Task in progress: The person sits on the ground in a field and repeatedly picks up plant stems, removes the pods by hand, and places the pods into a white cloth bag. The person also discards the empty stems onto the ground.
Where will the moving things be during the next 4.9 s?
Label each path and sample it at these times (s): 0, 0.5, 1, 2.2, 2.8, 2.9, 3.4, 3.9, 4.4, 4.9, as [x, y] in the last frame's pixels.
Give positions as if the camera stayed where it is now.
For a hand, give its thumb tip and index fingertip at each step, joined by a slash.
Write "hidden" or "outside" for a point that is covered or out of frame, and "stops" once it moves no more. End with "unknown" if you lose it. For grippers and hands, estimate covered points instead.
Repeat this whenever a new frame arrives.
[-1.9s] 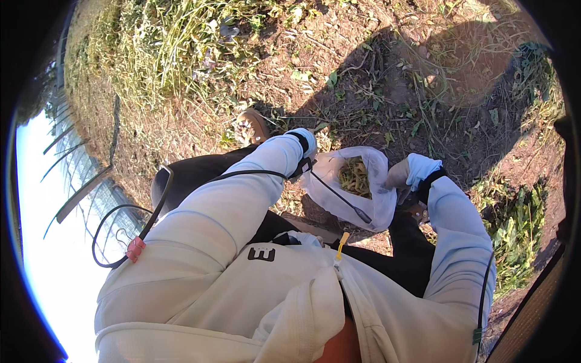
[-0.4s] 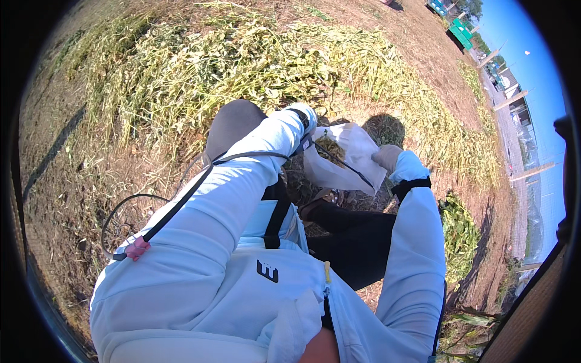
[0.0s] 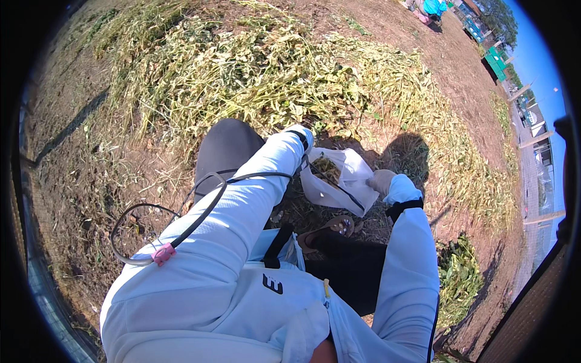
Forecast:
white cloth bag: [338, 181] [331, 171] [335, 178] stops
left hand: [301, 155]/[300, 149] [293, 169]/[287, 162] [227, 90]/[219, 89] [234, 69]/[240, 67] [210, 49]/[218, 46] [222, 47]/[231, 44] [250, 55]/[256, 53] [309, 96]/[316, 99] [350, 193]/[352, 201] [364, 196]/[364, 184]
right hand: [372, 185]/[379, 184] [366, 174]/[373, 173] [352, 134]/[353, 131] [356, 167]/[357, 160] [352, 165]/[357, 168] [350, 166]/[355, 168] [348, 167]/[350, 167] [339, 170]/[329, 167] [313, 163]/[306, 158] [408, 111]/[399, 109]

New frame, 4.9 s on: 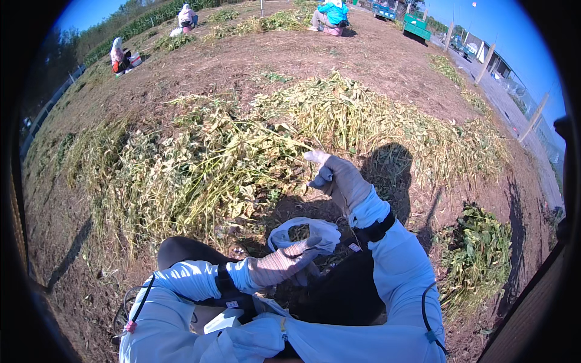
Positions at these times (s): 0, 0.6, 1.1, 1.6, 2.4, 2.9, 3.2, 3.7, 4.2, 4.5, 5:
long bean stem with pods: [334, 118] [348, 86] [343, 159] [393, 103] [229, 146] [225, 149] [226, 151] [229, 147] [230, 145] [227, 142] [226, 143]
left hand: [311, 253]/[315, 238] [304, 246]/[312, 242] [301, 215]/[303, 204] [262, 170]/[264, 169] [242, 156]/[248, 151] [234, 153]/[242, 149] [227, 150]/[234, 146] [224, 148]/[229, 146] [246, 158]/[251, 156] [249, 157]/[253, 158] [232, 146]/[240, 148]
right hand: [316, 155]/[308, 157] [319, 155]/[311, 157] [341, 153]/[335, 155] [332, 163]/[331, 166] [314, 204]/[308, 201] [322, 208]/[324, 205] [321, 205]/[325, 203] [328, 189]/[333, 188] [322, 202]/[323, 202] stops

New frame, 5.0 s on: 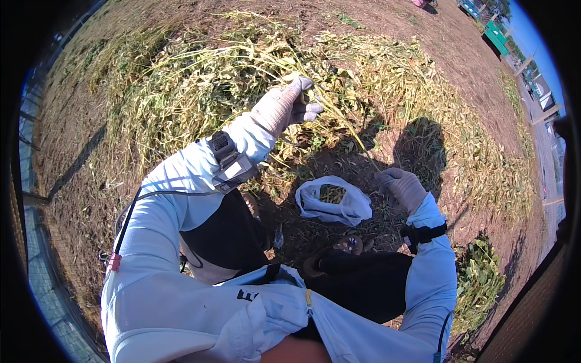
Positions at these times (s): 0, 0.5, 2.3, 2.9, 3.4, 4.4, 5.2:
long bean stem with pods: [292, 73] [294, 81] [313, 82] [309, 49] [305, 55] [302, 59] [311, 62]
yellow bean pod: hidden hidden hidden [279, 55] [277, 61] [277, 68] [284, 68]
left hand: [304, 80]/[310, 85] [301, 85]/[311, 93] [308, 115]/[317, 114] [277, 58]/[296, 68] [287, 63]/[292, 67] [273, 51]/[295, 67] [299, 74]/[297, 78]
right hand: [380, 177]/[378, 180] [394, 173]/[390, 181] [408, 174]/[399, 184] [415, 178]/[403, 189] [414, 178]/[403, 190] [413, 185]/[404, 196] [418, 176]/[408, 185]

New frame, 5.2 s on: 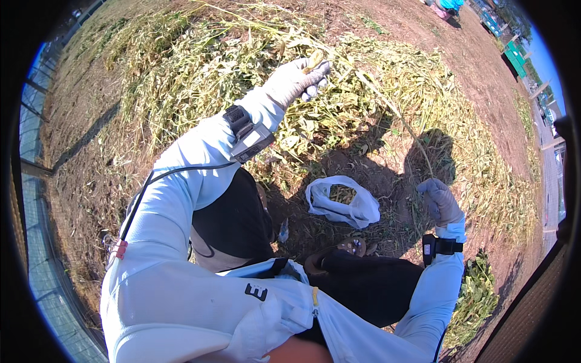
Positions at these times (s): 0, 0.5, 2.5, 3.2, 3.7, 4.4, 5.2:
long bean stem with pods: [340, 60] [342, 71] [452, 323] hidden hidden hidden hidden
yellow bean pod: [313, 63] [320, 76] hidden [378, 181] [370, 200] [370, 204] [372, 209]
left hand: [328, 70]/[325, 74] [327, 80]/[325, 82] [330, 95]/[325, 107] [384, 147]/[401, 184] [380, 177]/[384, 209] [367, 196]/[361, 206] [361, 210]/[356, 205]
right hand: [431, 184]/[420, 192] [415, 189]/[408, 194] [436, 349]/[431, 351] [410, 197]/[408, 180] [373, 209]/[374, 196] [356, 208]/[359, 192] [355, 219]/[362, 209]

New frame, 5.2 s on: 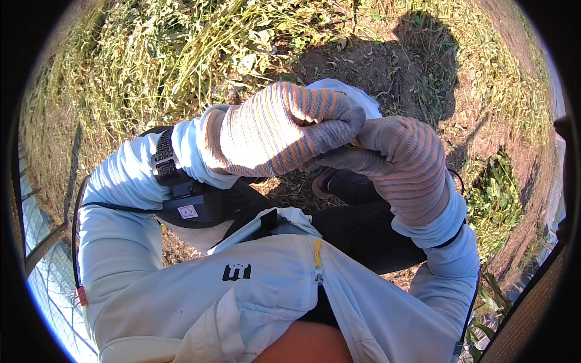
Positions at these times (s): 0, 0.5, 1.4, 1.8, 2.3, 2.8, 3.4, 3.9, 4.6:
white cloth bag: [350, 93] [350, 93] [350, 93] [350, 93] [350, 93] [350, 93] [350, 93] [340, 107] [336, 107]
yellow bean pod: [356, 142] [351, 132] [350, 114] [349, 108] [353, 103] hidden hidden hidden hidden
left hand: [337, 148]/[329, 139] [346, 123]/[345, 135] [336, 98]/[342, 119] [324, 61]/[313, 58] [316, 62]/[306, 59] [318, 70]/[309, 59] [311, 78]/[297, 70] [272, 116]/[269, 106] [264, 111]/[266, 99]
right hand: [330, 167]/[340, 144] [331, 152]/[341, 145] [363, 101]/[345, 120] [351, 103]/[359, 122] [356, 99]/[361, 113] [354, 93]/[367, 107] [343, 104]/[357, 122] [335, 139]/[334, 136] [334, 123]/[334, 118]

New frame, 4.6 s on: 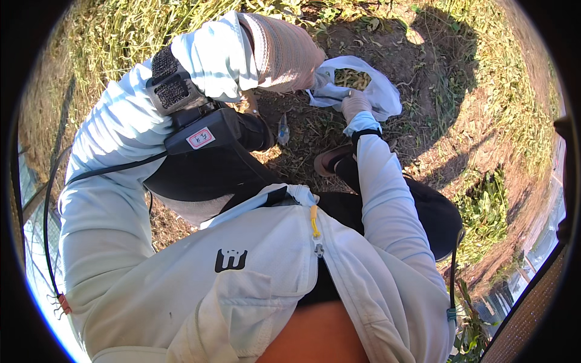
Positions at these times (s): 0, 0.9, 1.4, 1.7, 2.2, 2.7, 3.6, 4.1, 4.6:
left hand: [293, 76]/[296, 64] [296, 73]/[299, 62] [291, 45]/[302, 38] outside [186, 45]/[173, 40] [178, 30]/[168, 37] unknown
right hand: [347, 102]/[348, 96] [362, 56]/[355, 54] [477, 99]/[467, 91] [473, 148]/[470, 156] [493, 143]/[482, 151] [476, 123]/[469, 130] [464, 117]/[457, 118] [456, 113]/[450, 118] [367, 41]/[356, 12]

